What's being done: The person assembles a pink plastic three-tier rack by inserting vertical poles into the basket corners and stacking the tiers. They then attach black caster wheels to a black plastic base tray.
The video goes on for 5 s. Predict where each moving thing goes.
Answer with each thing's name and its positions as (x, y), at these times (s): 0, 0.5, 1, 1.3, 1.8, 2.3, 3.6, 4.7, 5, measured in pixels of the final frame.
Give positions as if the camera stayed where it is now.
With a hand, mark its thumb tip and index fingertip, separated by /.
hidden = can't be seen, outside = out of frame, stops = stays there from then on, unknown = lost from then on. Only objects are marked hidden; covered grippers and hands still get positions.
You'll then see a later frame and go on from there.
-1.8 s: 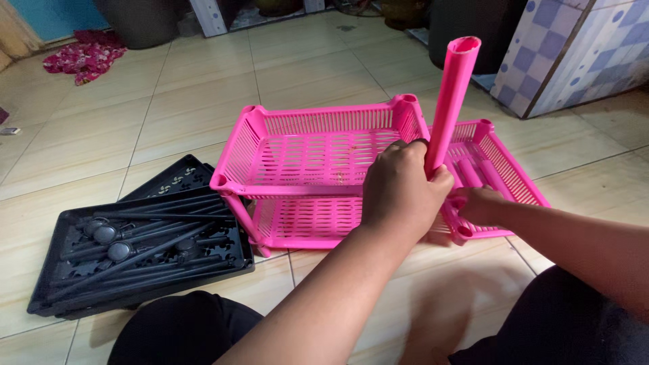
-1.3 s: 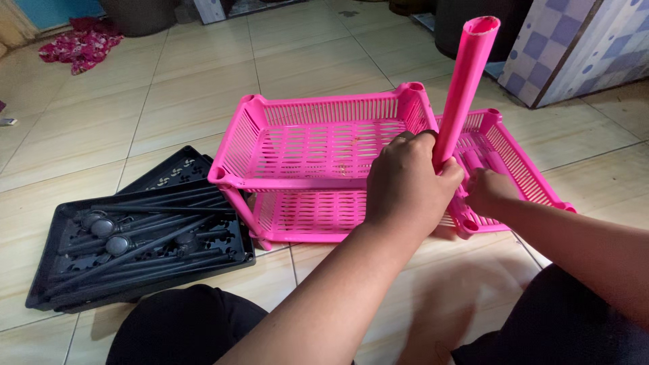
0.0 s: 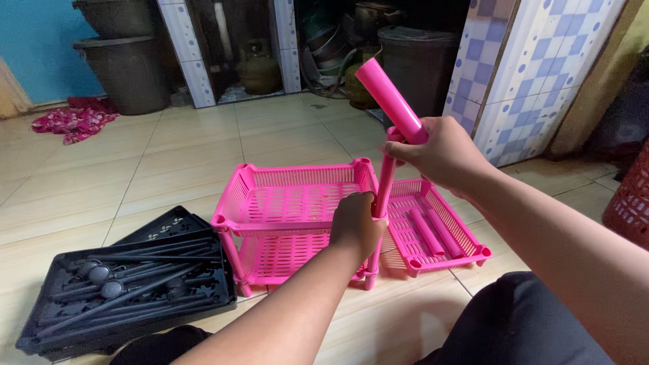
pink plastic pole: (391, 101) (387, 109) (388, 98) (385, 131) (388, 121) (396, 105) (406, 91) (382, 160) (377, 176)
left hand: (384, 218)/(376, 209) (381, 218)/(377, 210) (392, 192)/(380, 192) (393, 191)/(382, 193) (391, 193)/(380, 195) (390, 194)/(380, 195) (389, 194)/(379, 196) (392, 196)/(381, 196) (394, 199)/(385, 196)
right hand: (383, 148)/(390, 143) (387, 157)/(399, 155) (392, 124)/(395, 116) (393, 135)/(386, 98) (387, 133)/(378, 91) (408, 132)/(404, 88) (412, 123)/(415, 75) (429, 138)/(431, 115) (402, 164)/(402, 146)

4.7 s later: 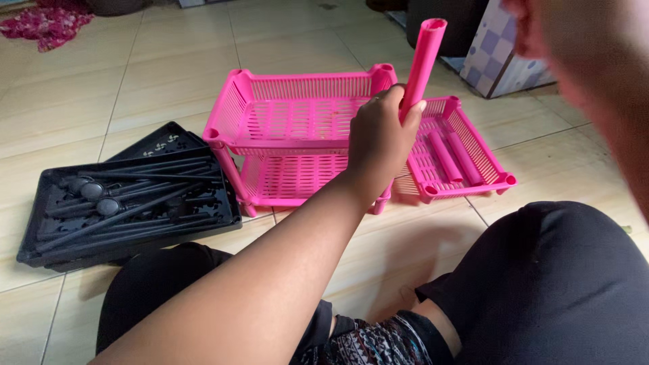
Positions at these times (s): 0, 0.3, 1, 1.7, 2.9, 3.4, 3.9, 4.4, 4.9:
pink two-tier basket rack: (304, 139) (304, 139) (304, 139) (305, 130) (304, 116) (291, 104) (291, 104) (292, 114) (291, 113)
pink plastic pole: (419, 73) (417, 87) (424, 71) (415, 69) (269, 73) (253, 86) (236, 99) stops
pink plastic pole: (437, 24) (427, 49) (450, 108) (459, 131) (432, 171) (492, 25) outside outside outside
pink plastic pole: (445, 157) (445, 157) (445, 157) (445, 157) (450, 162) (471, 41) outside (400, 46) (382, 41)
left hand: (423, 101)/(408, 101) (425, 104)/(413, 101) (427, 100)/(413, 100) (418, 105)/(408, 97) (293, 99)/(263, 82) (321, 50)/(319, 14) (337, 134)/(335, 106) (348, 129)/(328, 110) (390, 88)/(370, 74)
right hand: outside (452, 46)/(452, 21) outside (457, 157)/(463, 162) (437, 199)/(441, 195) (460, 53)/(456, 54) outside outside/(421, 15) outside/(391, 33)

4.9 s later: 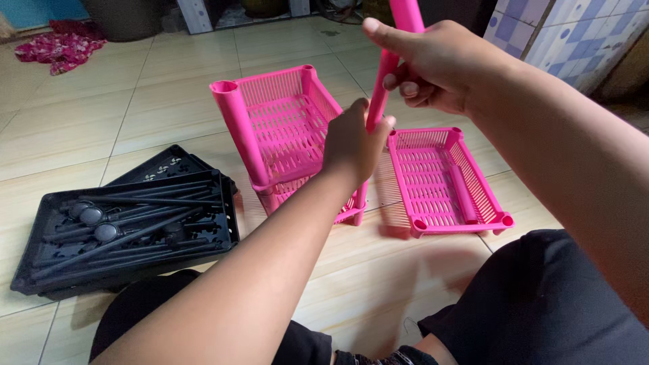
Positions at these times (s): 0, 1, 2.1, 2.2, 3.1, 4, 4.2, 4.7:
pink two-tier basket rack: (296, 145) (296, 143) (296, 143) (296, 143) (296, 143) (294, 143) (303, 141) (317, 143)
pink plastic pole: (408, 18) hidden (463, 14) (469, 15) (386, 33) (464, 47) (482, 78) (452, 156)
pink plastic pole: (382, 86) (372, 88) (373, 87) (373, 88) (374, 92) (373, 91) (369, 98) (310, 107)
left hand: (391, 121)/(372, 107) (381, 119)/(371, 126) (381, 120)/(371, 126) (381, 121)/(371, 126) (381, 123)/(372, 128) (381, 129)/(371, 128) (378, 137)/(371, 136) (318, 151)/(324, 139)
right hand: (373, 26)/(391, 73) (424, 18)/(428, 25) (422, 0)/(430, 26) (416, 7)/(427, 35) (391, 43)/(403, 55) (463, 42)/(454, 56) (483, 81)/(474, 94) (431, 166)/(438, 170)

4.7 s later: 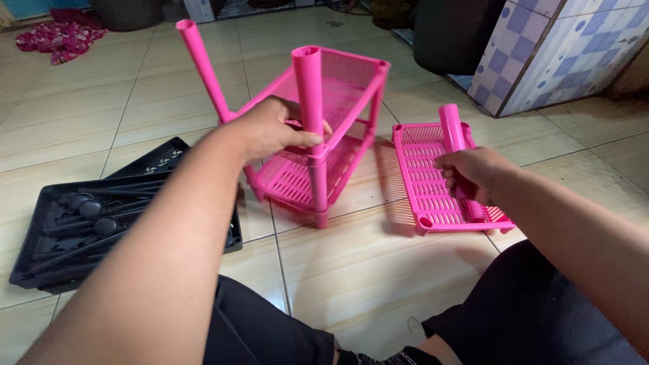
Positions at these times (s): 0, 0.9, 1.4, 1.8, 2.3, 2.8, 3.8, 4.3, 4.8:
pink two-tier basket rack: (319, 137) (310, 143) (315, 141) (315, 141) (315, 141) (313, 142) (308, 148) stops
pink plastic pole: (456, 150) (310, 138) (471, 49) (465, 185) (453, 187) (453, 75) (396, 99) (447, 65) (467, 41)
pink plastic pole: (311, 99) (195, 90) (195, 95) stops
pink plastic pole: (473, 206) (473, 206) (473, 206) (473, 206) (458, 175) (438, 57) (413, 90) (420, 80) (418, 87)
left hand: (320, 145)/(326, 132) (231, 132)/(218, 112) (256, 77)/(215, 45) (362, 141)/(367, 119) (356, 152)/(366, 138) (354, 150)/(365, 138) (347, 164)/(357, 154) (414, 126)/(397, 120) (416, 122)/(405, 131)
right hand: (435, 160)/(442, 164) (324, 172)/(321, 160) (451, 83)/(452, 87) (465, 193)/(472, 194) (465, 214)/(471, 211) (419, 102)/(421, 106) (400, 154)/(406, 145) (456, 60)/(432, 80) outside/(480, 13)

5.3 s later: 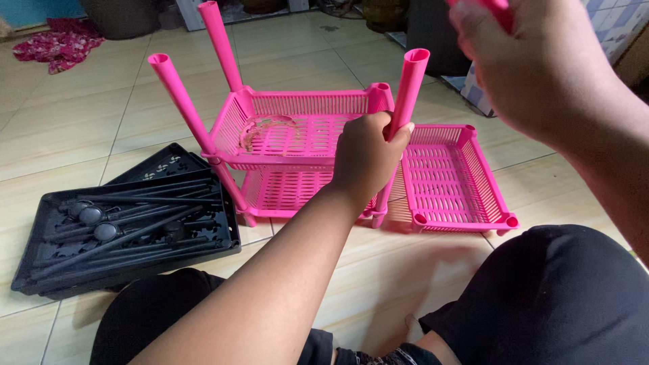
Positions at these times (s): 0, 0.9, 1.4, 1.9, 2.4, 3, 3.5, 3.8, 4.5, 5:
pink plastic pole: (492, 8) outside (470, 1) outside (497, 23) (410, 23) (394, 15) (391, 18) (387, 23) (389, 24)
left hand: (411, 126)/(400, 134) (410, 128)/(396, 138) (408, 128)/(395, 136) (409, 128)/(397, 137) (395, 90)/(383, 134) (366, 82)/(364, 67) (394, 70)/(382, 53) (396, 66)/(386, 57) (394, 67)/(381, 66) (394, 68)/(382, 68)
right hand: (454, 20)/(456, 26) (441, 45)/outside (460, 45)/(462, 4) (473, 8)/(474, 20) outside/(473, 4) (396, 53)/(403, 44) (389, 61)/(397, 48) (384, 67)/(389, 60) (411, 15)/(407, 9) (425, 17)/(413, 12)

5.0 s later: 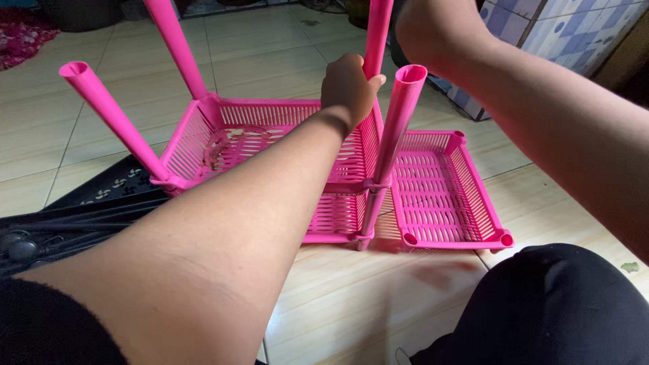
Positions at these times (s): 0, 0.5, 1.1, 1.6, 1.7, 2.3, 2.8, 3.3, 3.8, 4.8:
pink two-tier basket rack: (281, 170) (281, 170) (281, 170) (282, 178) (283, 178) (285, 180) (281, 194) stops
pink basket tray: (442, 190) (442, 190) (442, 190) (450, 194) (448, 190) (449, 126) outside outside (252, 14) (267, 22)
pink plastic pole: (377, 41) (377, 47) (366, 44) (373, 63) stops
pink plastic pole: (118, 123) (118, 123) (118, 123) (118, 123) (118, 123) (118, 123) (118, 123) (118, 123) (118, 123) (148, 140)
left hand: (382, 78)/(368, 77) (383, 81)/(369, 79) (376, 83)/(364, 81) (339, 128)/(325, 107) (335, 132)/(325, 113) (341, 138)/(334, 124) (289, 67)/(282, 52) outside/(50, 26) (63, 57)/(159, 92) (72, 21)/(181, 90)
right hand: (416, 22)/(402, 15) (416, 28)/(408, 26) (406, 99)/(422, 95) (410, 237)/(419, 234) (415, 229)/(422, 227) (447, 158)/(450, 162) (513, 24)/(500, 36) outside (400, 33)/(387, 29) (424, 14)/outside

